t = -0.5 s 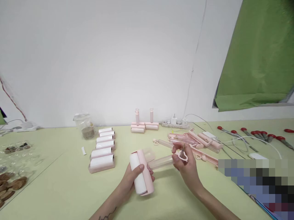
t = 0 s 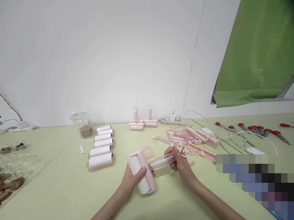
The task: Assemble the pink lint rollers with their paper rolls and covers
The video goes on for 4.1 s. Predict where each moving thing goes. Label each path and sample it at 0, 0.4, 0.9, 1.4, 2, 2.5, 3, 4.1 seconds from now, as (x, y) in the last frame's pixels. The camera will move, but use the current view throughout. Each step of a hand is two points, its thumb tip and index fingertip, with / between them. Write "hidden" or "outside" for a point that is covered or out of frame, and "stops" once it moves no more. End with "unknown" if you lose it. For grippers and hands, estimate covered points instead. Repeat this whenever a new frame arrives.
white paper roll: (138, 175) (131, 172) (128, 168) (126, 168) (145, 179) hidden hidden hidden
pink roller frame: (147, 171) (140, 171) (136, 167) (133, 169) (150, 191) (142, 185) stops
clear roller handle: (162, 161) (158, 165) (154, 163) (155, 166) (171, 134) (158, 164) (159, 164) (162, 176)
pink heart-loop cap: (182, 153) (176, 161) (171, 161) (176, 168) (188, 144) (168, 166) (171, 168) (176, 178)
thin metal prying tool: (182, 150) (180, 157) (180, 163) (180, 169) hidden hidden (175, 170) hidden
left hand: (148, 167)/(148, 165) (141, 164)/(142, 166) (138, 162)/(135, 158) (134, 161)/(137, 165) (152, 186)/(148, 166) (156, 164)/(157, 163) (158, 158)/(154, 167) (156, 166)/(153, 173)
right hand: (172, 146)/(168, 160) (168, 151)/(177, 172) (170, 150)/(178, 169) (173, 155)/(183, 173) (186, 135)/(193, 153) (165, 153)/(176, 170) (167, 156)/(178, 173) (180, 170)/(181, 190)

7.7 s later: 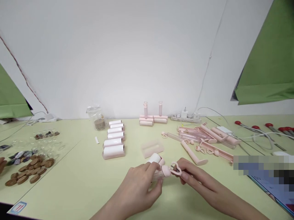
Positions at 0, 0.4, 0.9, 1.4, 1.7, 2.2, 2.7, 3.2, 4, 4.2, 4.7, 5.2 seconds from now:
white paper roll: (154, 160) (154, 160) (154, 160) (154, 160) (154, 160) (154, 160) (154, 160) (157, 158) (161, 156) (157, 148) (157, 156) (162, 155)
pink roller frame: (162, 163) (162, 163) (162, 163) (162, 163) (162, 163) (162, 163) (162, 163) (162, 163) (168, 161) (164, 151) (163, 155) (168, 156)
clear roller handle: (158, 175) (168, 179) (164, 197) (160, 197) (168, 177) (178, 189) (183, 136) hidden hidden hidden hidden hidden
pink heart-loop cap: (171, 170) (178, 166) (179, 169) (174, 169) (176, 168) (187, 159) (195, 132) hidden hidden hidden hidden hidden
thin metal prying tool: (177, 169) (183, 163) (182, 162) (177, 162) (171, 160) hidden hidden hidden (172, 148) (180, 144) (169, 152) (168, 149)
left hand: (160, 181)/(160, 175) (176, 184)/(172, 188) (174, 183)/(181, 183) (172, 180)/(177, 183) (183, 184)/(173, 186) (199, 202)/(177, 192) (184, 138)/(186, 134) (184, 134)/(182, 127) (163, 170)/(158, 151) (162, 151)/(157, 145) (160, 164)/(157, 152) (166, 159)/(162, 151)
right hand: (181, 173)/(178, 180) (187, 166)/(185, 178) (187, 169)/(175, 160) (185, 172)/(173, 159) (174, 173)/(177, 167) (183, 147)/(188, 159) (195, 132)/(195, 132) (208, 127)/(214, 131) (174, 147)/(173, 152) (178, 146)/(175, 150) (173, 156)/(166, 148) (174, 154)/(165, 144)

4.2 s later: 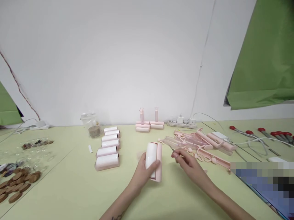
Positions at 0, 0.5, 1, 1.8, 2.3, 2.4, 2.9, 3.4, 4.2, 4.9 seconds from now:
white paper roll: (151, 159) (152, 167) (157, 166) (163, 159) (156, 159) (154, 159) (154, 176) (124, 157) (124, 157) (151, 145)
pink roller frame: (159, 162) (159, 166) (163, 166) (169, 158) (168, 166) stops
thin metal prying tool: (176, 152) (165, 161) (164, 158) (168, 151) (174, 155) (181, 157) (170, 164) (149, 144) (148, 137) (157, 139)
left hand: (158, 161)/(153, 154) (156, 175)/(153, 161) (162, 169)/(159, 160) (169, 160)/(163, 154) (161, 161)/(156, 149) (161, 162)/(154, 149) (158, 179)/(161, 162) (136, 154)/(130, 147) (133, 149)/(129, 144) (155, 146)/(150, 138)
right hand: (174, 155)/(172, 159) (170, 165)/(162, 157) (170, 163)/(161, 152) (174, 156)/(167, 149) (177, 157)/(173, 156) (181, 159)/(179, 160) (164, 168)/(161, 164) (150, 151)/(150, 148) (147, 138)/(146, 139) (151, 140)/(152, 145)

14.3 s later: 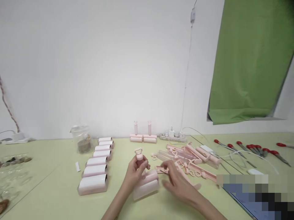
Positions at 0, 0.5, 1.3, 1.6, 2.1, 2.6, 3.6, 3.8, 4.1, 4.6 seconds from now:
thin metal prying tool: hidden (169, 181) outside (174, 204) (170, 189) (178, 216) (151, 171) (148, 166) (156, 152) (157, 171)
pink lint roller with clear handle: (145, 179) (131, 181) (134, 190) (135, 191) (137, 192) (140, 195) (137, 183) (136, 183) (140, 159) (135, 181)
pink heart-loop cap: (139, 154) (155, 173) (168, 219) (165, 204) (172, 195) (174, 216) (169, 149) hidden hidden hidden
translucent roller cover: (146, 189) (124, 191) (125, 193) (127, 197) (130, 199) (133, 199) (138, 193) (137, 193) (139, 179) (138, 177)
left hand: (147, 161)/(147, 162) (149, 179)/(153, 178) (159, 210)/(160, 215) (160, 195)/(160, 204) (161, 191)/(163, 198) (168, 212)/(164, 216) (137, 192)/(130, 167) (134, 193)/(128, 174) (135, 186)/(126, 168) (138, 173)/(140, 175)
right hand: (163, 178)/(161, 170) (163, 183)/(159, 171) outside (167, 210)/(175, 212) (162, 189)/(174, 196) (167, 203)/(172, 214) (163, 154)/(168, 154) (143, 172)/(142, 158) (146, 148)/(146, 152) (170, 173)/(165, 164)

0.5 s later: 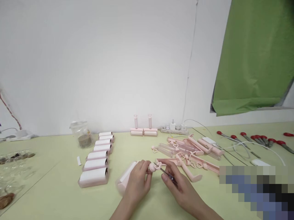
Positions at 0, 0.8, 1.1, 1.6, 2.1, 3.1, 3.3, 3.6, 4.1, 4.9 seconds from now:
thin metal prying tool: (169, 175) (174, 216) (174, 198) (170, 183) (177, 211) (150, 166) (147, 160) (155, 147) (156, 165) (158, 196)
pink lint roller with clear handle: (130, 175) (133, 184) (134, 186) (136, 186) (139, 189) (136, 177) (135, 177) (138, 153) (134, 175) (144, 194)
pink heart-loop cap: (155, 166) (168, 211) (165, 197) (173, 187) (174, 208) (170, 142) hidden hidden hidden hidden
translucent roller cover: (124, 185) (124, 186) (126, 190) (129, 192) (133, 192) (138, 186) (137, 186) (139, 172) (138, 171) (136, 168)
left hand: (148, 173)/(153, 171) (159, 203)/(160, 208) (160, 189)/(160, 198) (161, 184)/(162, 191) (167, 204)/(164, 209) (136, 185)/(130, 161) (134, 187)/(128, 168) (135, 179)/(126, 162) (137, 167)/(139, 169) (149, 184)/(145, 180)
right hand: (162, 177)/(159, 165) outside/(180, 217) (166, 206)/(175, 206) (161, 183)/(174, 190) (167, 198)/(171, 208) (163, 147)/(168, 148) (142, 167)/(141, 152) (145, 142)/(145, 147) (170, 167)/(165, 158) (157, 202)/(161, 195)

